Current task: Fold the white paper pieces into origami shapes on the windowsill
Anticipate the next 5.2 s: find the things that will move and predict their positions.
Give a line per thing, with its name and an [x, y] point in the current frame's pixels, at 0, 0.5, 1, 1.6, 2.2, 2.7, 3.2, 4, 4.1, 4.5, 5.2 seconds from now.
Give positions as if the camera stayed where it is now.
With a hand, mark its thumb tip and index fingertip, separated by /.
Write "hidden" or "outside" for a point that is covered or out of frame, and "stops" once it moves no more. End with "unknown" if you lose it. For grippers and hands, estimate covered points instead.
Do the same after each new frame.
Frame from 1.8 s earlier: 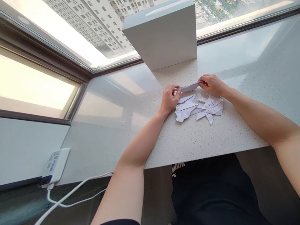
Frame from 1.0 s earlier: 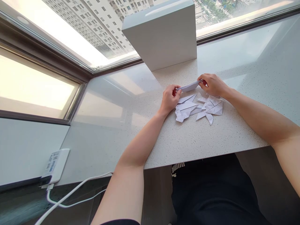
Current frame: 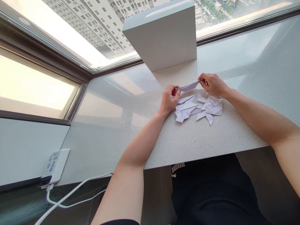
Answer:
long white origami boat stack: [189, 88] [189, 88] [189, 88] [189, 88] [189, 88] [189, 88] [191, 78] [194, 66] [194, 65] stops
right hand: [198, 82]/[196, 83] [197, 84]/[197, 83] [199, 83]/[197, 83] [197, 84]/[197, 83] [198, 84]/[197, 84] [198, 84]/[198, 84] [202, 76]/[203, 76] unknown

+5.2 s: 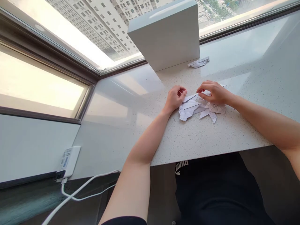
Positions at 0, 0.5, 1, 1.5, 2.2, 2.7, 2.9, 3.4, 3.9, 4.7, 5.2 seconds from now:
white origami heart: [190, 105] [190, 105] [193, 82] [189, 89] [178, 79] [177, 78] [180, 79] [185, 82] [182, 80] [181, 80] [188, 82]
white origami heart: [190, 99] [190, 99] [190, 99] [190, 99] [190, 99] [191, 87] [189, 82] [188, 81] [184, 80] [182, 79] [190, 81]
white origami heart: [192, 111] [192, 111] [192, 111] [192, 111] [192, 111] [192, 111] [192, 111] [192, 111] [192, 111] [192, 97] [188, 94]
left hand: [185, 92]/[185, 93] [186, 91]/[186, 93] [187, 88]/[187, 92] [190, 91]/[189, 92] [183, 84]/[181, 88] [183, 83]/[181, 86] [187, 86]/[184, 87] [191, 90]/[187, 89] [188, 87]/[185, 88] [186, 86]/[183, 87] [190, 93]/[188, 93]
right hand: [197, 95]/[196, 96] [194, 106]/[194, 104] [193, 92]/[201, 91] [193, 94]/[192, 95] [196, 98]/[192, 97] [196, 88]/[198, 87] [193, 89]/[199, 88] [193, 90]/[191, 91] [195, 99]/[194, 95] [197, 101]/[197, 100] [191, 101]/[198, 98]

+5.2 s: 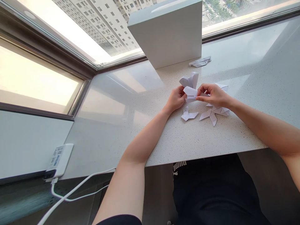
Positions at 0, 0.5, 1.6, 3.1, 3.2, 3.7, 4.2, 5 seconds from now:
white origami heart: [189, 81] [186, 84] [195, 90] [221, 58] [223, 55] stops
white origami heart: [191, 81] [188, 84] [196, 90] [222, 58] [224, 55] stops
white origami heart: [191, 93] [195, 82] [197, 89] [222, 58] [224, 55] stops
left hand: [191, 93]/[188, 92] [192, 91]/[190, 90] [197, 96]/[192, 98] [196, 94]/[194, 95] [196, 93]/[194, 95] [197, 93]/[193, 95] [196, 93]/[193, 95] [191, 88]/[189, 90]
right hand: [191, 100]/[198, 98] [195, 88]/[201, 82] [193, 95]/[198, 96] [223, 66]/[222, 67] [226, 62]/[226, 63] [225, 58]/[232, 58] unknown

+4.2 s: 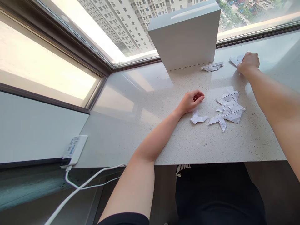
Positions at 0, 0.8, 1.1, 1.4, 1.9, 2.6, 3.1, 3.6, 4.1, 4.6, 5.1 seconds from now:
white origami butterfly: [197, 119] [197, 119] [196, 117] [194, 112] [201, 97] [201, 92] [201, 90] [201, 90] [201, 92] [201, 91] [203, 93]
white origami butterfly: [219, 120] [219, 120] [219, 120] [219, 120] [219, 120] [219, 120] [219, 120] [216, 115] [207, 91] stops
left hand: [207, 97]/[203, 99] [201, 91]/[199, 93] [200, 89]/[198, 92] [201, 89]/[199, 93] [199, 89]/[199, 90] [203, 92]/[197, 93] [202, 91]/[195, 92] [202, 92]/[195, 92] [202, 93]/[196, 93] [200, 94]/[197, 93] [199, 95]/[198, 95]

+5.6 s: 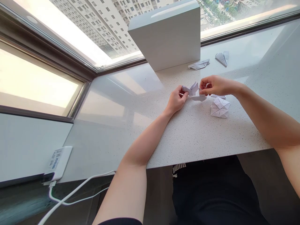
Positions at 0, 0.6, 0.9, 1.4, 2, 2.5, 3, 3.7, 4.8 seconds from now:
white origami butterfly: [199, 97] [193, 91] stops
right hand: [196, 96]/[202, 93] [191, 91]/[200, 86] [193, 93]/[197, 86] [194, 94]/[199, 94] [195, 94]/[198, 93] [196, 94]/[196, 93] [197, 95]/[195, 95] [197, 96]/[195, 95] [194, 91]/[197, 90]

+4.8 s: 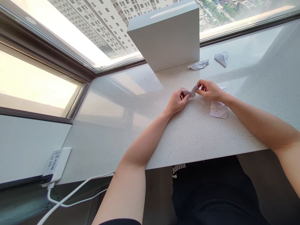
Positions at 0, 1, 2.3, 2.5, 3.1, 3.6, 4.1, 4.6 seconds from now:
white origami butterfly: [191, 92] [203, 78] stops
white origami butterfly: [192, 92] [203, 78] stops
white origami butterfly: [192, 92] [203, 78] stops
white folded paper square: hidden [218, 94] [218, 94] [219, 93] [212, 92] [198, 99] [189, 91] [189, 91]
left hand: [190, 95]/[188, 95] [190, 95]/[189, 95] [190, 95]/[190, 96] [191, 95]/[190, 96] [192, 95]/[190, 97] [197, 98]/[189, 103] [190, 88]/[183, 97] [190, 88]/[183, 97]
right hand: [193, 92]/[196, 91] [205, 78]/[205, 77] [213, 79]/[214, 80] [213, 92]/[218, 87] [205, 95]/[209, 89] [192, 105]/[194, 97] [211, 111]/[211, 102] [213, 112]/[212, 105]

